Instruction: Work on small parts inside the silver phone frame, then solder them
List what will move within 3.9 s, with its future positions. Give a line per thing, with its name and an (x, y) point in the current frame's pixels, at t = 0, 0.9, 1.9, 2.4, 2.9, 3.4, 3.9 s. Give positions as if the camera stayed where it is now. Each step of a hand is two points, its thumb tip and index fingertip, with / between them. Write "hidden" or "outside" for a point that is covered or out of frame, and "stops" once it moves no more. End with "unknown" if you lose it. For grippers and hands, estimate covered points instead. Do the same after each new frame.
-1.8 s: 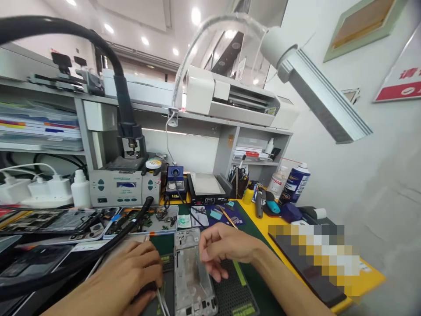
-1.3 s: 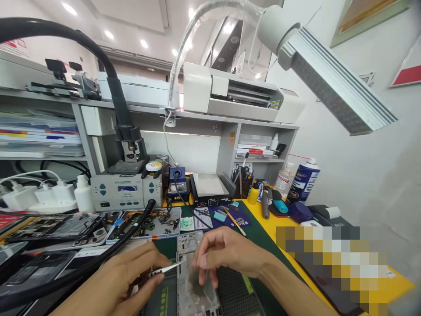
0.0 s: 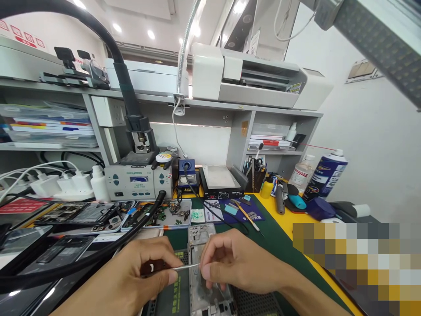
right hand: (186, 296)/(205, 277) (185, 303)/(206, 279) (185, 306)/(205, 280) (183, 308)/(199, 276) (181, 307)/(202, 279) (184, 306)/(203, 281) outside/(199, 278)

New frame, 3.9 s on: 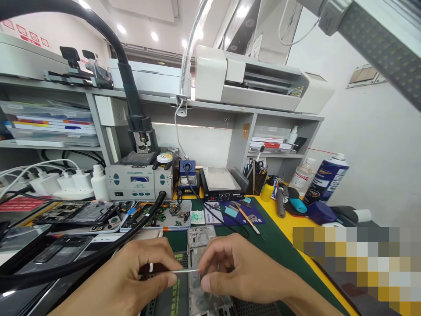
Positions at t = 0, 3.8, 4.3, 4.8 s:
metal tweezers: (167, 273) hidden hidden outside
black soldering iron: (188, 178) (246, 248) (255, 259) (255, 260)
right hand: outside/(199, 281) (229, 269)/(239, 268) (230, 286)/(237, 282) (231, 282)/(235, 280)

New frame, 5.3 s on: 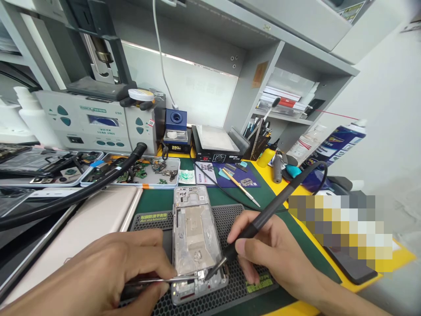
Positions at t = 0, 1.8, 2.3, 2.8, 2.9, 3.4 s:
metal tweezers: (157, 281) hidden hidden (179, 284) stops
black soldering iron: (255, 225) (260, 240) stops
right hand: (226, 247)/(229, 244) (226, 255)/(234, 256) (228, 259)/(238, 256) (229, 248)/(231, 256) stops

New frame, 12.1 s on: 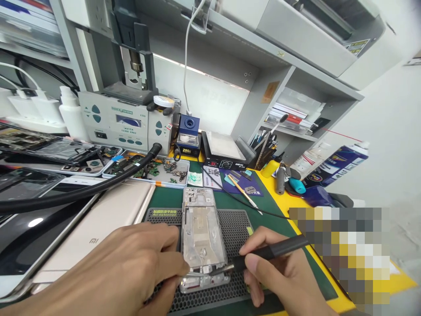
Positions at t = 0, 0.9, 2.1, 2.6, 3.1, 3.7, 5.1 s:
metal tweezers: (188, 275) (189, 275) (188, 275) (189, 275) (188, 272) (186, 271) (186, 260)
black soldering iron: (264, 253) (264, 252) (260, 250) (259, 248) (259, 246) (259, 245) (270, 262)
left hand: (181, 265)/(181, 285) (190, 271)/(186, 274) (197, 272)/(191, 269) (175, 261)/(175, 294) (189, 265)/(185, 267) (168, 256)/(178, 284) (200, 262)/(199, 252)
right hand: (225, 255)/(239, 260) (233, 245)/(239, 259) (237, 241)/(240, 256) (239, 238)/(239, 255) (242, 236)/(241, 253) (243, 235)/(241, 251) (242, 282)/(240, 271)

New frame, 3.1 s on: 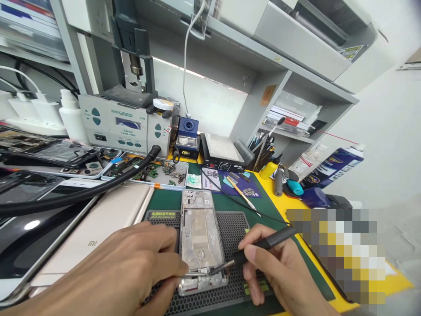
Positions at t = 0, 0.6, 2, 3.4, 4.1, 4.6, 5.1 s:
metal tweezers: (187, 275) (185, 274) (185, 263) (186, 265) stops
black soldering iron: (257, 248) (256, 246) (268, 264) (278, 294) (279, 295) (278, 292) (277, 292)
left hand: (187, 267)/(183, 269) (166, 258)/(177, 287) (198, 264)/(197, 254) (198, 257)/(195, 248) (169, 254)/(181, 279) (163, 257)/(177, 289) (203, 264)/(199, 253)
right hand: (239, 238)/(239, 255) (241, 237)/(239, 253) (240, 284)/(238, 273) (247, 290)/(239, 299) (237, 292)/(233, 297) (256, 287)/(238, 292) (255, 292)/(240, 297)

